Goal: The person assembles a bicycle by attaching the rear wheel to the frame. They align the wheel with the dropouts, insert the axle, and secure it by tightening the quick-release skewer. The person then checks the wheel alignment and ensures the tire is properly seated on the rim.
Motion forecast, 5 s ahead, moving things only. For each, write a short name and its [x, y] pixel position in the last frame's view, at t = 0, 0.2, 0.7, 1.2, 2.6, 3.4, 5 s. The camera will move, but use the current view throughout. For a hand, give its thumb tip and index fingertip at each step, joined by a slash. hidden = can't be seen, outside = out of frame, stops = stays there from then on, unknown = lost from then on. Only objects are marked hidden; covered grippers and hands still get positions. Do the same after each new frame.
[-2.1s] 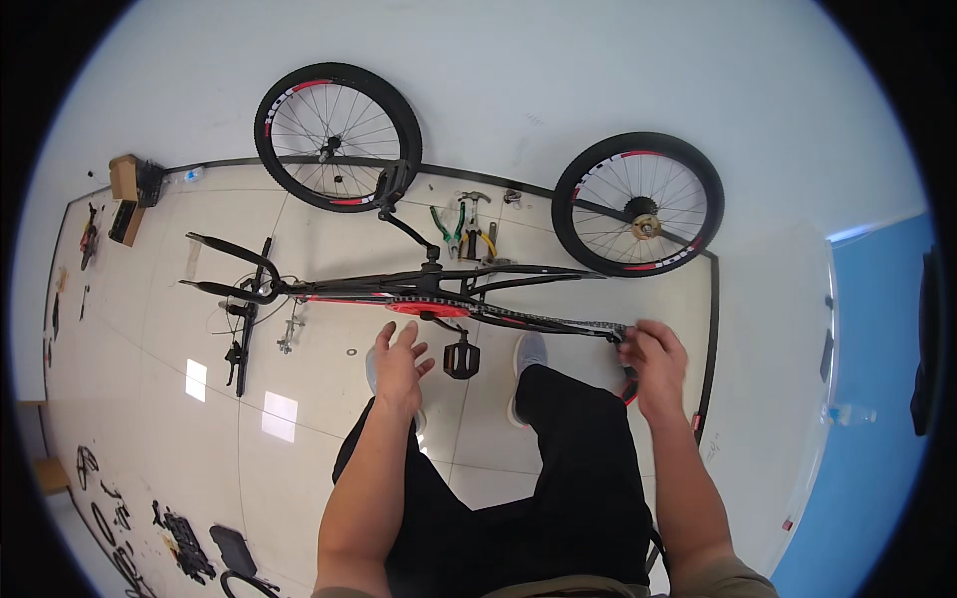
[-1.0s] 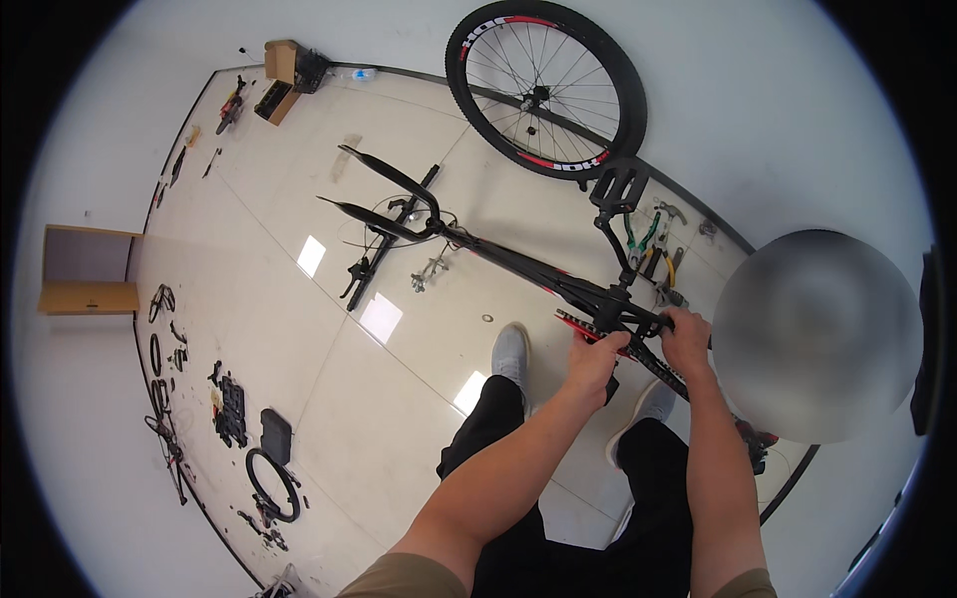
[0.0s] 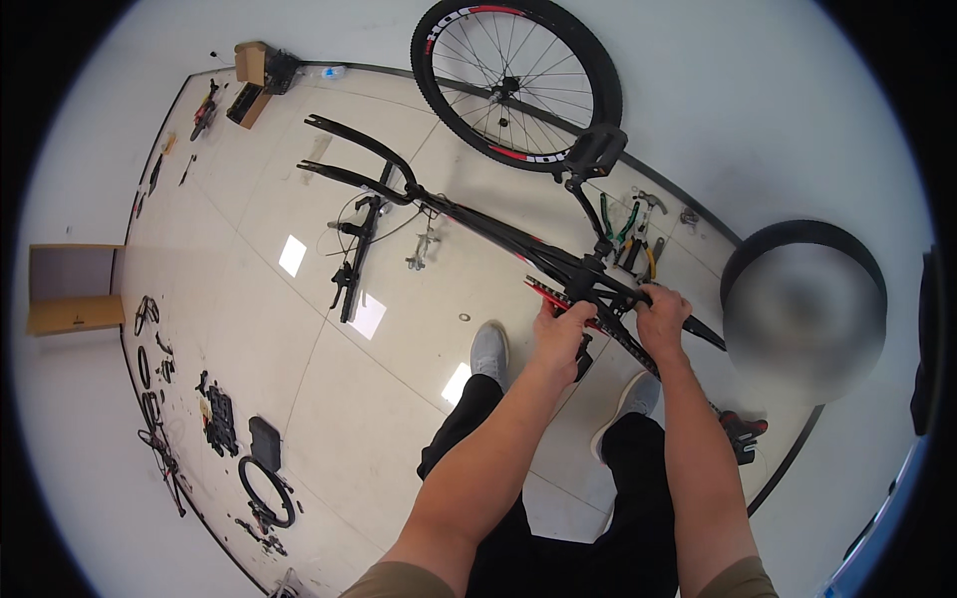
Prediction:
black and red bicycle frame: [553, 265] [552, 260] [561, 254] [563, 258] [547, 261] [556, 256] [576, 267]
left hand: [593, 304]/[581, 296] [587, 303]/[576, 289] [585, 285]/[564, 280] [566, 288]/[546, 279] [624, 360]/[624, 334] [615, 353]/[610, 314] [589, 350]/[579, 289]
right hand: [638, 305]/[637, 293] [635, 299]/[636, 286] [634, 289]/[632, 273] [656, 271]/[646, 254] [500, 303]/[503, 303] [603, 357]/[603, 349] [597, 367]/[606, 370]

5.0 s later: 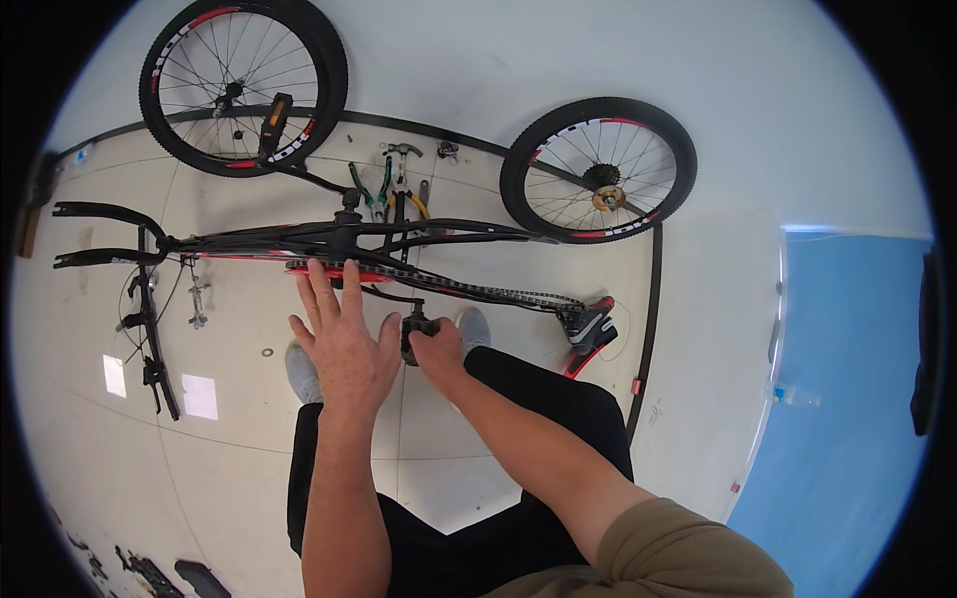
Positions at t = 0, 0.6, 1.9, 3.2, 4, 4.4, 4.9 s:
black and red bicycle frame: [344, 245] [343, 243] [320, 247] stops
rear bicycle wheel with sprockets: [598, 172] [598, 172] [598, 172] [616, 254] [694, 298] [770, 296] [647, 353]
left hand: [388, 320]/[347, 264] [393, 322]/[356, 269] [377, 299]/[372, 269] [372, 363]/[369, 349] [434, 469]/[427, 455] [437, 461]/[434, 445] outside
right hand: [413, 332]/[424, 330] [407, 343]/[409, 331] [604, 132]/[606, 103] [659, 280]/[658, 273] [741, 334]/[744, 329] [828, 376]/[832, 367] [864, 466]/[875, 428]

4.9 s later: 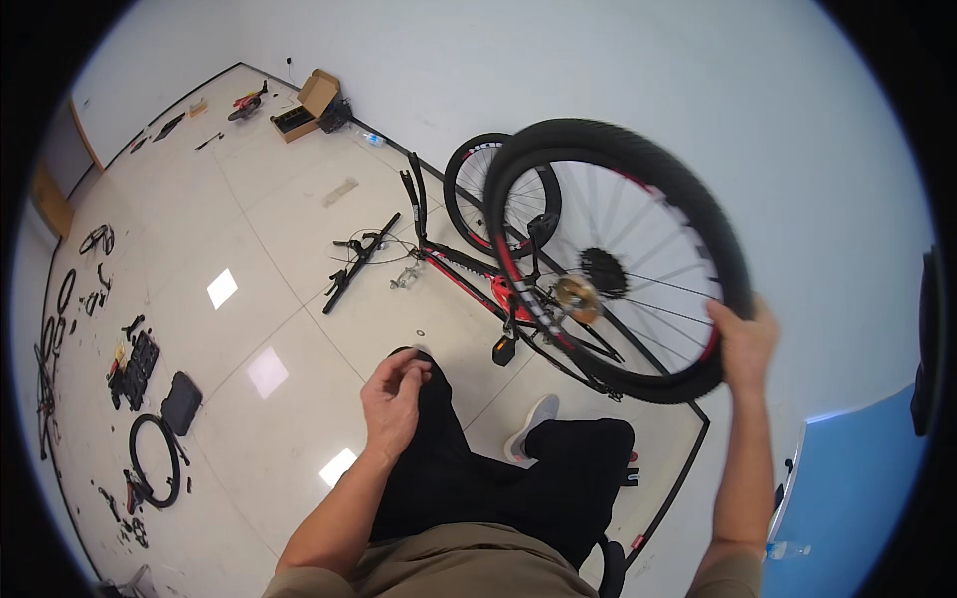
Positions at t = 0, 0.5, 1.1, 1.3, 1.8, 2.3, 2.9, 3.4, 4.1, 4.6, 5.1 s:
rear bicycle wheel with sprockets: [613, 265] [489, 336] [477, 354] [472, 360] [475, 374] [473, 374] [475, 373] [479, 367] [467, 373] [475, 364] [462, 346]
left hand: [414, 368]/[416, 352] [392, 366]/[389, 347] [412, 339]/[405, 318] [455, 312]/[422, 309] [463, 328]/[453, 331] [464, 330]/[447, 333] [472, 338]/[464, 343] [485, 341]/[472, 344] [468, 365]/[459, 370] [483, 357]/[471, 356] [483, 315]/[441, 310]
right hand: [713, 304]/[722, 302] [525, 346]/[543, 333] [508, 399]/[519, 379] [500, 407]/[510, 387] [466, 414]/[482, 392] [464, 418]/[479, 394] [464, 409]/[478, 387] [464, 397]/[482, 379] [455, 420]/[470, 403] [459, 410]/[478, 392] [461, 402]/[479, 386]

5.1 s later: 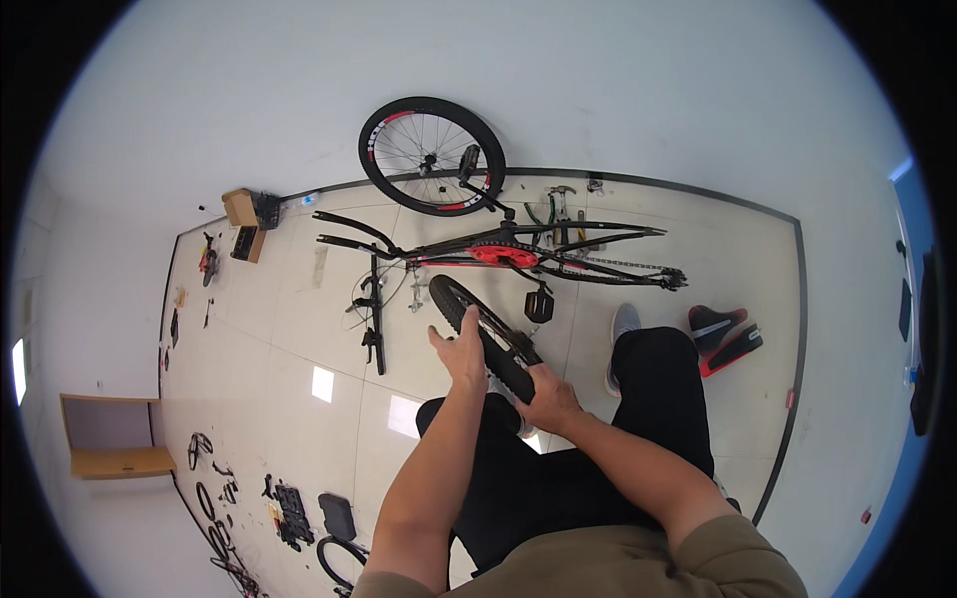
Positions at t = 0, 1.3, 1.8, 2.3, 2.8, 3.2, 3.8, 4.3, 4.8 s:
rear bicycle wheel with sprockets: [487, 341] [505, 361] [503, 350] [487, 341] [480, 341] [485, 343] [484, 341] [508, 361] [501, 365]
left hand: [476, 311]/[444, 326] [465, 348]/[459, 354] [478, 331]/[473, 337] [504, 330]/[488, 338] [493, 330]/[481, 338] [504, 337]/[488, 344] [502, 335]/[487, 341] [490, 345]/[490, 357] [481, 353]/[480, 369]
right hand: [517, 400]/[526, 371] [489, 417]/[502, 393] [503, 401]/[516, 373] [519, 403]/[531, 375] [509, 401]/[525, 375] [518, 405]/[530, 379] [517, 402]/[533, 383] [502, 418]/[517, 393] [494, 425]/[508, 406]

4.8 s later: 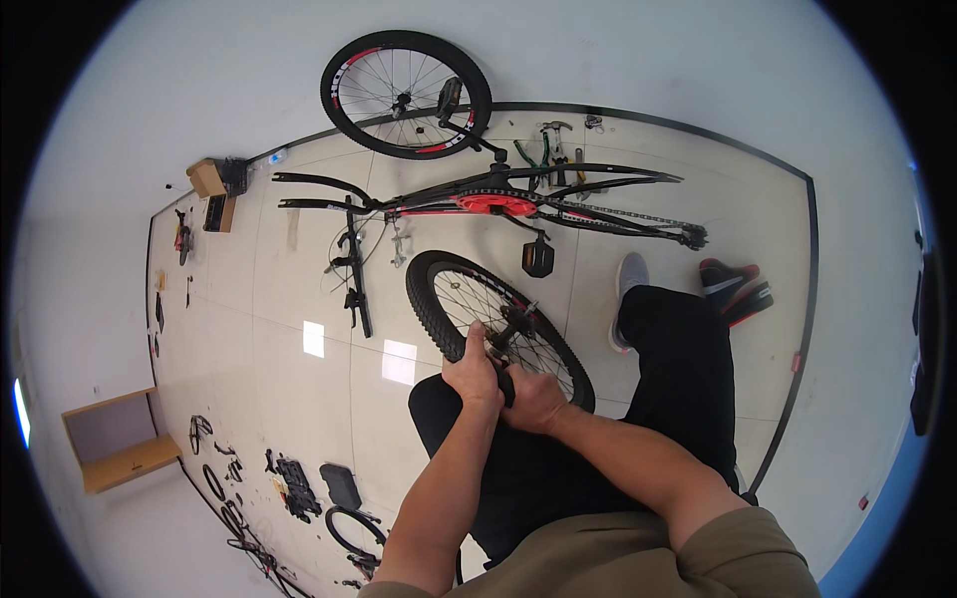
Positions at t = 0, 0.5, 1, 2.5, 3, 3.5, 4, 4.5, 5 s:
rear bicycle wheel with sprockets: [498, 333] [501, 325] [513, 321] [489, 313] [498, 325] [508, 325] [502, 329] [500, 326] [510, 327]
left hand: [474, 322]/[475, 340] [476, 308]/[478, 322] [490, 303]/[494, 318] [465, 290]/[460, 310] [455, 305]/[454, 319] [446, 282]/[449, 296] [456, 313]/[462, 326] [460, 286]/[465, 297] [491, 310]/[478, 320]
right hand: [494, 400]/[508, 378] [494, 384]/[510, 362] [510, 381]/[526, 358] [491, 367]/[503, 342] [481, 385]/[496, 359] [504, 392]/[515, 367] [515, 391]/[515, 351] [511, 378]/[521, 347] [521, 386]/[538, 366]

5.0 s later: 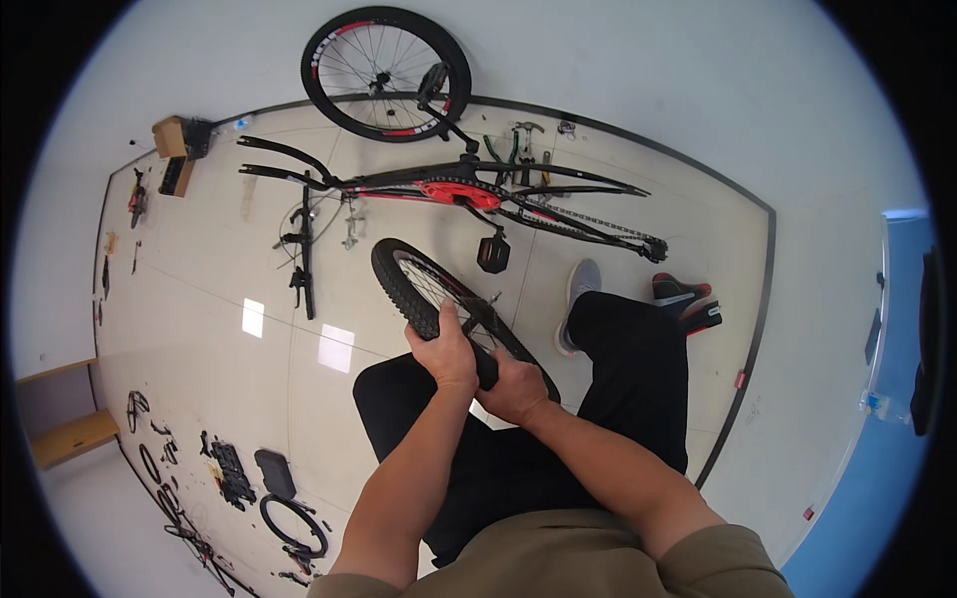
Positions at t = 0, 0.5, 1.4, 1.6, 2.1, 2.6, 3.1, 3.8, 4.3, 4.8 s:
rear bicycle wheel with sprockets: [461, 320] [458, 298] [461, 280] [455, 278] [455, 283] [461, 290] [448, 289] [419, 309] [428, 308] [438, 312]
left hand: [444, 301]/[428, 310] [475, 282]/[452, 291] [512, 285]/[489, 270] [514, 293]/[486, 276] [519, 358]/[490, 335] [554, 389]/[539, 381] [570, 445]/[572, 433] [308, 329]/[325, 312] [315, 327]/[326, 316] [328, 312]/[334, 306]
right hand: [467, 380]/[486, 361] [497, 360]/[514, 342] [496, 294]/[504, 280] [490, 291]/[499, 277] [481, 292]/[493, 280] [479, 283]/[493, 272] [479, 278]/[476, 227] [456, 299]/[427, 227] [463, 294]/[443, 236] [481, 315]/[480, 261]

